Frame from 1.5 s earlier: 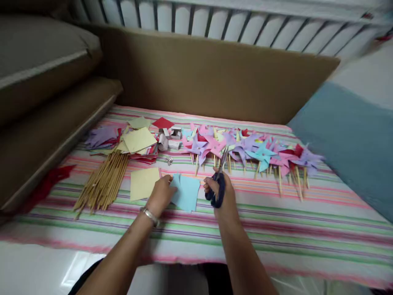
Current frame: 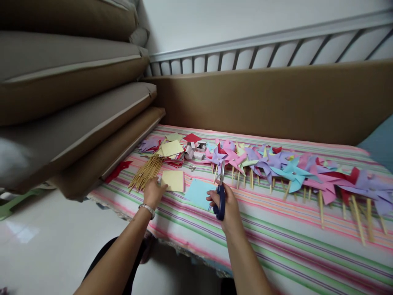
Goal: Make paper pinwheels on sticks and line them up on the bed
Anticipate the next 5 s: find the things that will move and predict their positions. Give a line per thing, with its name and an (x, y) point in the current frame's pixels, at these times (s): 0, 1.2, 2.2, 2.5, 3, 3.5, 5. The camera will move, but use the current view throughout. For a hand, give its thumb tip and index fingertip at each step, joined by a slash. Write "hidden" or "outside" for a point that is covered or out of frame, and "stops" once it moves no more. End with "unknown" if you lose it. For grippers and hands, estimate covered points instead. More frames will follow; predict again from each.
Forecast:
blue-handled scissors: (221, 193) (213, 195) stops
left hand: (165, 184)/(159, 178) (170, 185)/(164, 182) (175, 192)/(176, 180) (175, 194)/(176, 180) (174, 189)/(175, 180) (174, 188)/(174, 180) (173, 181)/(175, 180)
right hand: (210, 189)/(216, 181) (202, 194)/(208, 184) stops

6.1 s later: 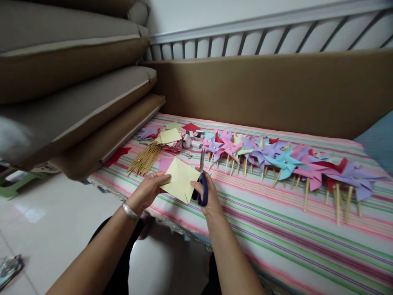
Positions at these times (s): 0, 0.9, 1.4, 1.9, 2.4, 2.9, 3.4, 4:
blue-handled scissors: (202, 180) (206, 179) (203, 181) (208, 179) (227, 178) (226, 178) (214, 178) (213, 179)
pale yellow paper square: (181, 179) (183, 178) (179, 177) (177, 182) (196, 175) stops
pink paper square: (165, 164) (165, 164) (165, 164) (165, 164) (165, 164) (165, 164) (173, 165) (173, 165)
left hand: (171, 175)/(173, 179) (167, 175)/(176, 173) (181, 178)/(179, 168) (179, 182)/(177, 176) (198, 174)/(196, 170) (177, 183)/(174, 176) (170, 176)/(172, 170) (168, 175)/(172, 170)
right hand: (192, 181)/(197, 169) (195, 179)/(202, 167) (192, 181)/(200, 167) (198, 178)/(205, 168) (218, 173)/(224, 168) (216, 174)/(223, 168) (204, 175)/(211, 169) (203, 176)/(209, 169)

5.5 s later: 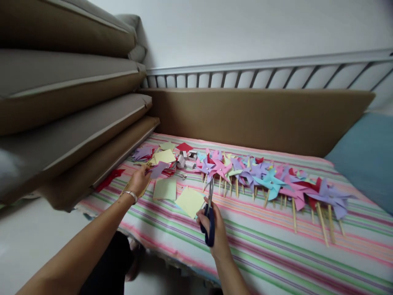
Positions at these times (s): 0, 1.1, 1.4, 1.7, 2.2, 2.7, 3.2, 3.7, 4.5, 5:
blue-handled scissors: (209, 215) (145, 214) (133, 218) (144, 228) (186, 250) (203, 215) (193, 222) (176, 268) (175, 276) outside
pink paper square: hidden hidden hidden (112, 237) (172, 257) (181, 216) (162, 219) (128, 261) (124, 270) (166, 210)
lavender paper square: hidden (133, 214) (125, 216) (125, 227) (166, 246) (162, 206) (158, 191) stops
right hand: (199, 211)/(205, 200) (132, 208)/(150, 193) (120, 215)/(137, 198) (130, 222)/(149, 205) (174, 246)/(189, 222) (192, 212)/(206, 202) (180, 216)/(195, 201) (153, 259)/(179, 226) (148, 266)/(176, 230) outside

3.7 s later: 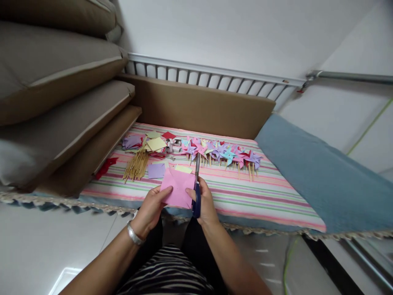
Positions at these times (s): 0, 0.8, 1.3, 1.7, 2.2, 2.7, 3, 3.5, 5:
blue-handled scissors: (197, 190) (198, 192) (212, 226) (213, 226) (213, 225) (212, 223) (212, 223) (212, 224) (192, 187)
pink paper square: (178, 188) (177, 192) (171, 179) (176, 174) (181, 170) stops
lavender paper square: (156, 170) (156, 170) (156, 170) (156, 170) (156, 170) (156, 170) (156, 170) (156, 170) (166, 190)
left hand: (173, 187)/(178, 187) (174, 192)/(177, 188) (169, 178)/(169, 178) unknown
right hand: (187, 188)/(193, 176) (186, 191)/(192, 177) (208, 223)/(203, 220) (211, 222)/(204, 219) (210, 223)/(203, 220) (211, 222)/(204, 218) (210, 222)/(203, 219) (210, 223)/(203, 220) (181, 187)/(185, 174)

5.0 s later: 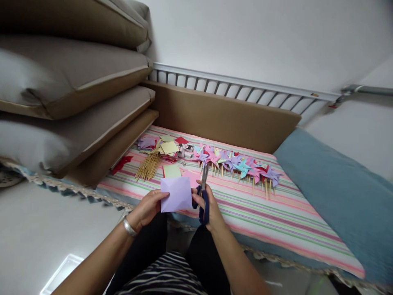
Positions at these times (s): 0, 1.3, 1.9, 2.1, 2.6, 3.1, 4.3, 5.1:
blue-handled scissors: (203, 195) (202, 192) (201, 198) (202, 198) (228, 242) (223, 234) (222, 234) (203, 192)
lavender paper square: (176, 194) (182, 200) (183, 199) (182, 199) (194, 181) stops
pale green paper square: (172, 170) (172, 170) (172, 170) (172, 170) (172, 170) (173, 172) hidden (175, 191)
left hand: (170, 194)/(173, 195) (178, 196)/(180, 190) (179, 198)/(179, 195) (177, 198)/(177, 194) (189, 180)/(188, 181) (174, 178)/(174, 170) unknown
right hand: (193, 193)/(197, 181) (192, 192)/(198, 178) (192, 200)/(197, 186) (191, 198)/(197, 185) (224, 238)/(217, 228) (220, 231)/(214, 223) (218, 230)/(212, 223) (193, 189)/(198, 176)

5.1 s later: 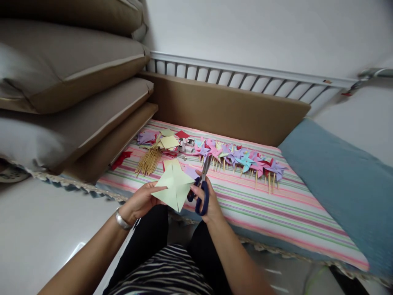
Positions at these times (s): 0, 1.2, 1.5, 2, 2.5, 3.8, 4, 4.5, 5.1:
blue-handled scissors: (203, 188) (202, 197) (203, 196) (201, 196) (229, 241) (227, 236) (226, 235) (226, 236) (224, 231)
pale green paper square: (174, 186) (174, 190) (175, 189) (176, 188) (184, 181) (195, 174) stops
pale yellow paper square: hidden (172, 165) (172, 165) (172, 165) (172, 165) (176, 164) (175, 164) (176, 164) (161, 158)
left hand: (168, 187)/(170, 189) (163, 177)/(172, 177) (157, 173)/(170, 174) (168, 186)/(172, 183) (182, 180)/(183, 177) (175, 173)/(173, 169) (174, 172)/(173, 168) (177, 167)/(175, 163) (160, 159)/(161, 158)
right hand: (192, 185)/(197, 171) (190, 195)/(197, 179) (191, 194)/(199, 179) (190, 193)/(197, 180) (223, 234)/(220, 228) (222, 229)/(216, 222) (221, 229)/(216, 222) (221, 229)/(217, 223) (215, 231)/(214, 217)

